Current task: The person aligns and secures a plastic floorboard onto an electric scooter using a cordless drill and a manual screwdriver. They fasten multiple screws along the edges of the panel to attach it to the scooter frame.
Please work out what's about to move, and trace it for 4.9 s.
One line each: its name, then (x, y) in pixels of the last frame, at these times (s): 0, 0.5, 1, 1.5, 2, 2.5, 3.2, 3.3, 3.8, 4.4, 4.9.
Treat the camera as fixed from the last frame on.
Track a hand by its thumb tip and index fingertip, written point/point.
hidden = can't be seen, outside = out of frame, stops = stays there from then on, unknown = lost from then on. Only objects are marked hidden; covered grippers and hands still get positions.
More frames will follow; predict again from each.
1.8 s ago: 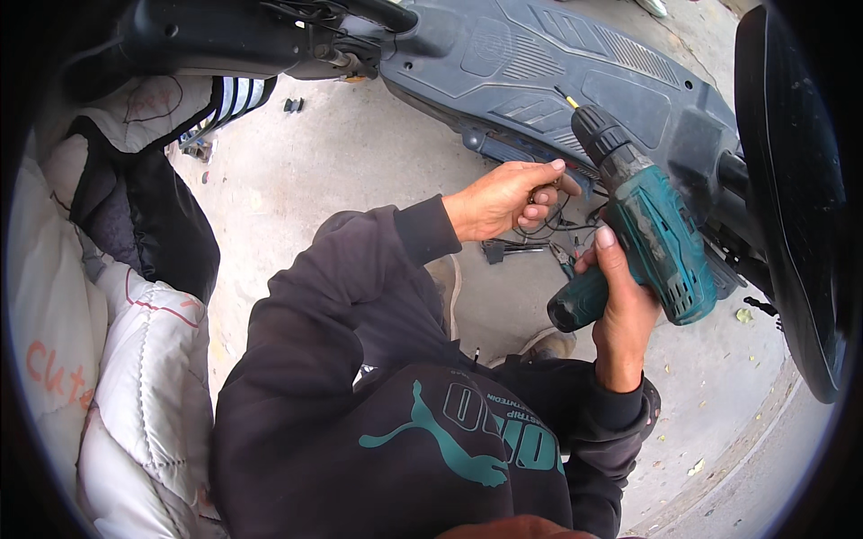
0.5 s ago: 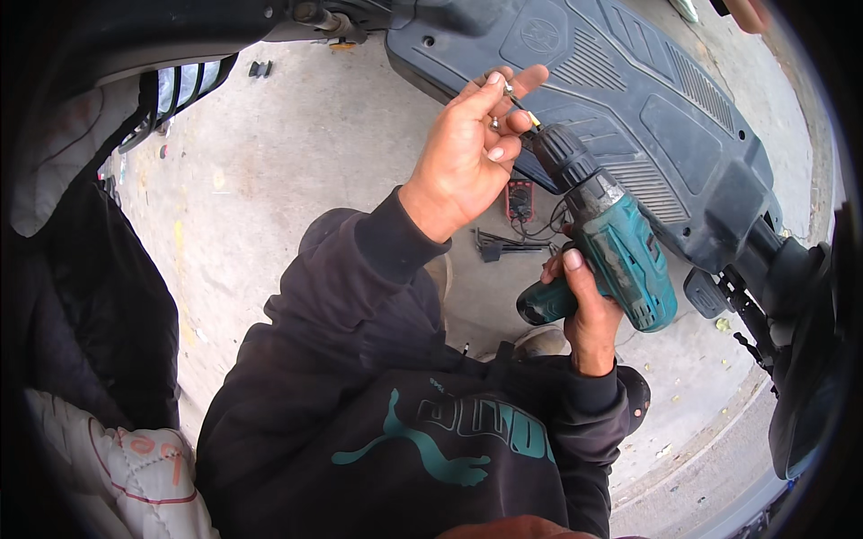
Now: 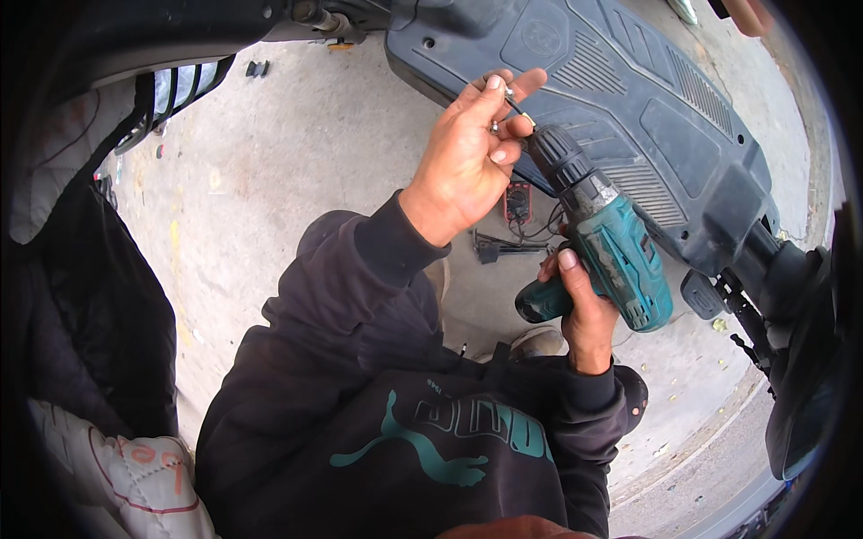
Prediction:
teal cordless drill: (610, 243) (589, 248) (603, 218) (431, 0) (374, 6) (380, 8) (378, 7) (373, 6) (354, 11) (611, 322) (570, 399)
small silver screw: (507, 92) (506, 96) (471, 100) hidden hidden hidden hidden hidden hidden hidden hidden
left hand: (495, 79)/(510, 85) (494, 81)/(511, 86) (468, 89)/(475, 99) (423, 43)/(434, 45) (403, 43)/(408, 46) (411, 32)/(400, 47) (401, 35)/(402, 45) (400, 35)/(403, 43) (402, 30)/(406, 38) (387, 27)/(389, 44) (501, 259)/(498, 232)
right hand: (561, 254)/(562, 231) (554, 255)/(568, 243) (557, 236)/(561, 216) (470, 17)/outside (442, 5)/(478, 8) outside (464, 5)/outside (461, 6)/outside (482, 66)/(469, 21) (614, 345)/(621, 325) (551, 418)/(563, 414)

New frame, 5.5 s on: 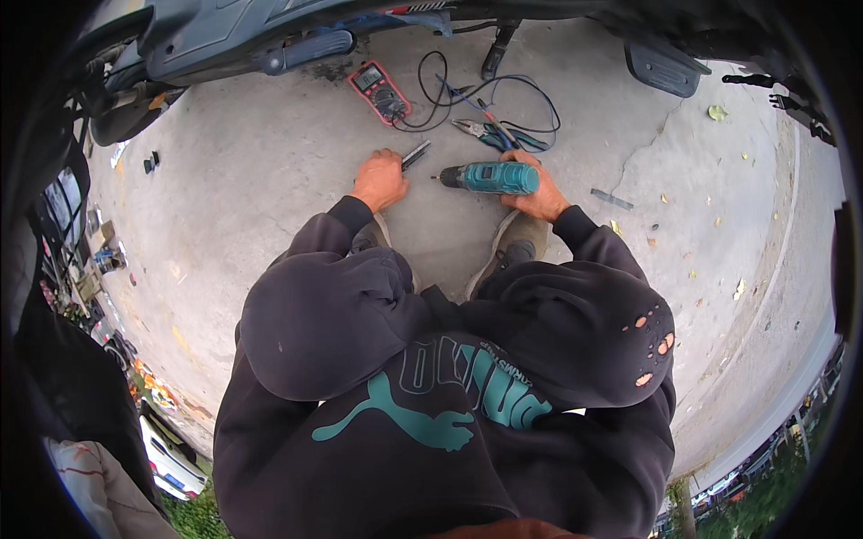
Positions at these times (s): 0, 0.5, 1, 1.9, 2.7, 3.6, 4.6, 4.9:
teal cordless drill: (494, 178) (513, 168) (487, 181) (523, 229) (774, 327) hidden hidden hidden
red multimeter with leads: (380, 93) (380, 93) (383, 95) (358, 135) (690, 223) hidden hidden hidden
hex key set in black holder: (410, 158) (346, 135) (362, 126) (376, 168) (700, 184) hidden hidden hidden
green-handled pliers: (496, 135) (496, 135) (496, 135) (526, 209) (802, 400) hidden hidden hidden
left hand: (399, 175)/(391, 164) (336, 121)/(348, 122) (389, 85)/(375, 106) (342, 122)/(375, 138) (679, 231)/(646, 242) unknown
right hand: (508, 193)/(503, 168) (515, 191)/(511, 175) (499, 204)/(493, 182) (540, 265)/(545, 245) (764, 390)/(752, 353) unknown

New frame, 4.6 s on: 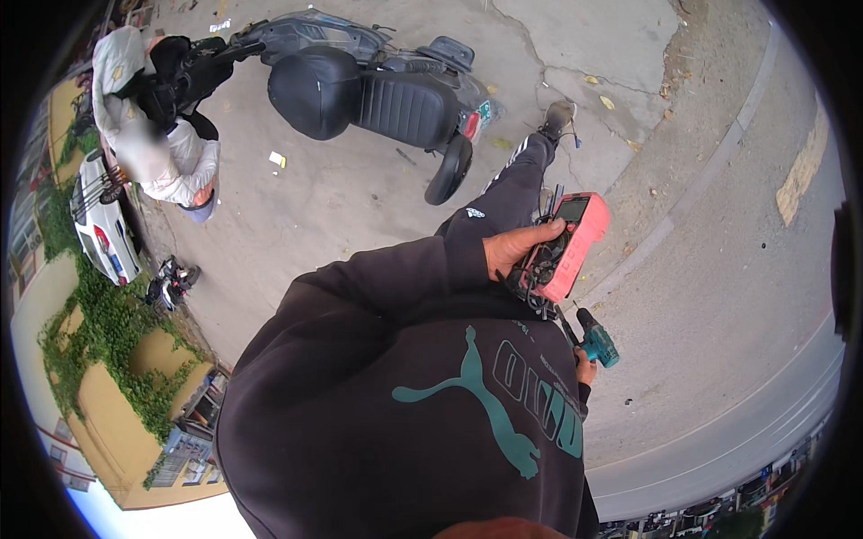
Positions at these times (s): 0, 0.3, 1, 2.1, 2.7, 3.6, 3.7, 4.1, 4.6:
teal cordless drill: (597, 342) (662, 300) (739, 135) outside outside outside outside outside outside
red multimeter with leads: (565, 248) outside hidden outside outside (345, 4) stops
hex key set in black holder: (535, 256) (572, 182) outside outside (393, 3) (404, 22) (405, 23) (409, 31) (399, 28)
left hand: (554, 218)/(579, 243) (577, 126)/(611, 147) outside outside outside (400, 15)/(408, 28) (400, 15)/(410, 29) (390, 50)/(402, 38) (391, 35)/(391, 37)
right hand: (575, 349)/(580, 348) (644, 310)/(649, 312) (733, 159)/(735, 168) outside outside outside outside outside outside

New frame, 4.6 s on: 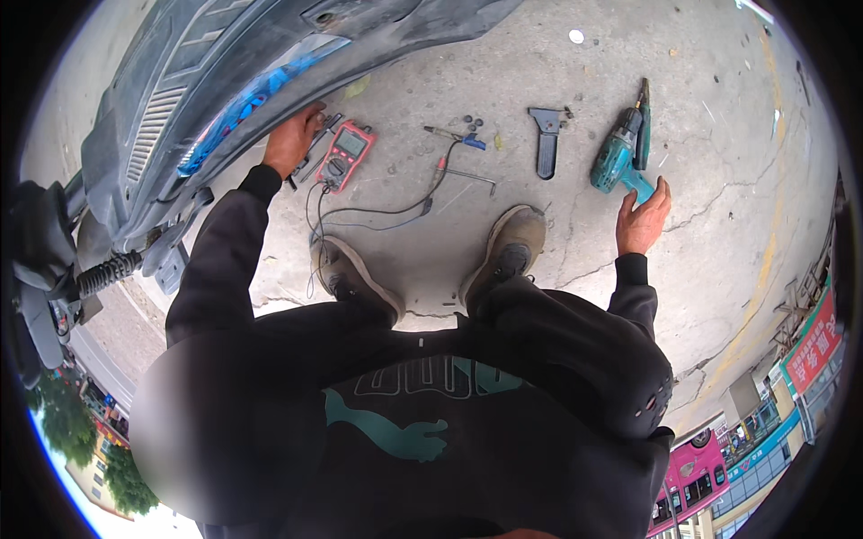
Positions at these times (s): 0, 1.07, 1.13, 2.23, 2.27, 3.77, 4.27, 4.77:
teal cordless drill: (616, 156) (634, 184) (641, 184) hidden hidden outside outside outside
left hand: (317, 119)/(320, 111) outside unknown
right hand: (632, 187)/(656, 172) (612, 204)/(622, 188) (617, 204)/(623, 191) (716, 47)/(695, 34) (719, 50)/(701, 38) (328, 83)/(385, 12) (352, 161)/(390, 52) (423, 145)/(410, 60)

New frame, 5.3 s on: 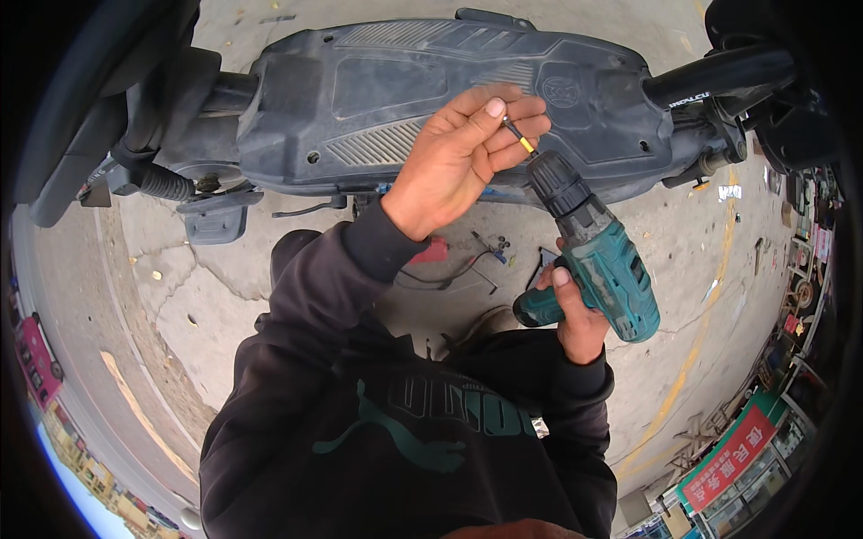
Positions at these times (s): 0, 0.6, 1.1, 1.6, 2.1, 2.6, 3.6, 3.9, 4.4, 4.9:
teal cordless drill: (607, 267) (657, 275) (750, 183) (741, 139) (733, 135) (728, 137) (630, 298) (611, 318) (539, 336) (546, 335)
black folding footrest: (542, 264) (542, 264) (542, 264) (542, 264) (542, 264) (542, 264) (542, 264) (542, 264) (539, 270) (453, 288)
small silver screw: (506, 119) (574, 154) (648, 147) (648, 144) (652, 143) (650, 145) hidden hidden hidden hidden
left hand: (494, 102)/(520, 92) (571, 136)/(576, 144) (623, 147)/(641, 139) (618, 154)/(639, 145) (619, 143)/(635, 119) (649, 108)/(657, 69) (644, 90)/(643, 57) (642, 94)/(642, 61) (548, 273)/(538, 248) (485, 293)/(483, 285)
right hand: (559, 275)/(563, 249) (616, 289)/(620, 260) (727, 215)/(727, 209) (729, 181)/(726, 174) (720, 182)/(718, 179) (721, 186)/(722, 187) unknown

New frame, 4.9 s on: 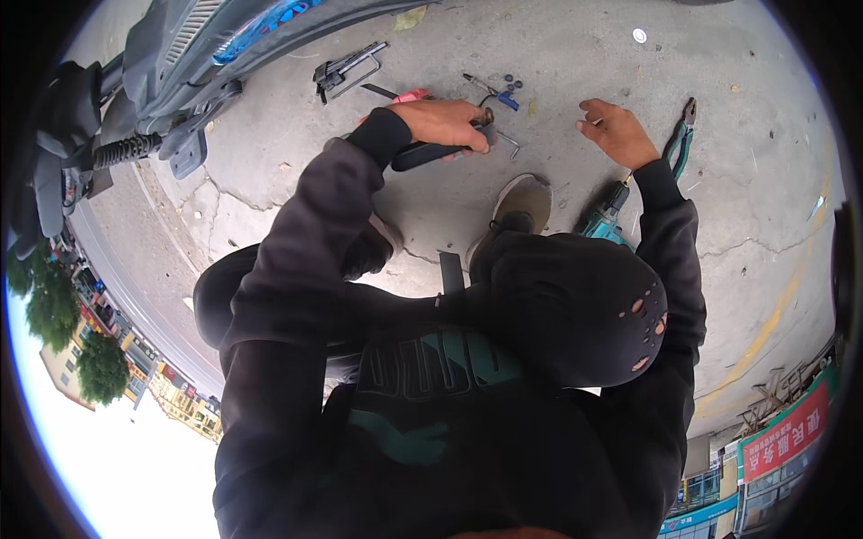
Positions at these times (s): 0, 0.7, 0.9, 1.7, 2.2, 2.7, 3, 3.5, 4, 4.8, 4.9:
black folding footrest: (434, 148) (429, 214) (433, 227) (439, 244) (428, 135) (464, 117) (337, 119) (405, 115) (434, 89) (441, 83) (447, 86)
long black hex key: hidden hidden hidden (632, 103) (612, 84) (643, 96) (585, 124) (578, 96) (643, 350) (484, 87) (480, 84)
short dark bolt: hidden hidden hidden hidden hidden hidden (482, 153) (444, 142) (528, 368) (410, 169) hidden
left hand: (478, 148)/(484, 140) (436, 258)/(437, 254) (430, 276)/(434, 273) (426, 237)/(439, 230) (402, 50)/(482, 55) (402, 17)/(491, 2) (311, 16)/outside (328, 23)/(423, 20) (282, 19)/outside (428, 95)/(484, 16) (434, 94)/(490, 26)
right hand: (584, 123)/(584, 107) (430, 128)/(435, 119) (393, 97)/(392, 88) (595, 90)/(603, 98) (605, 95)/(618, 103) (622, 87)/(618, 83) (553, 97)/(546, 71) (508, 90)/(522, 63) (603, 268)/(642, 212) (448, 108)/(471, 80) (451, 112)/(476, 79)

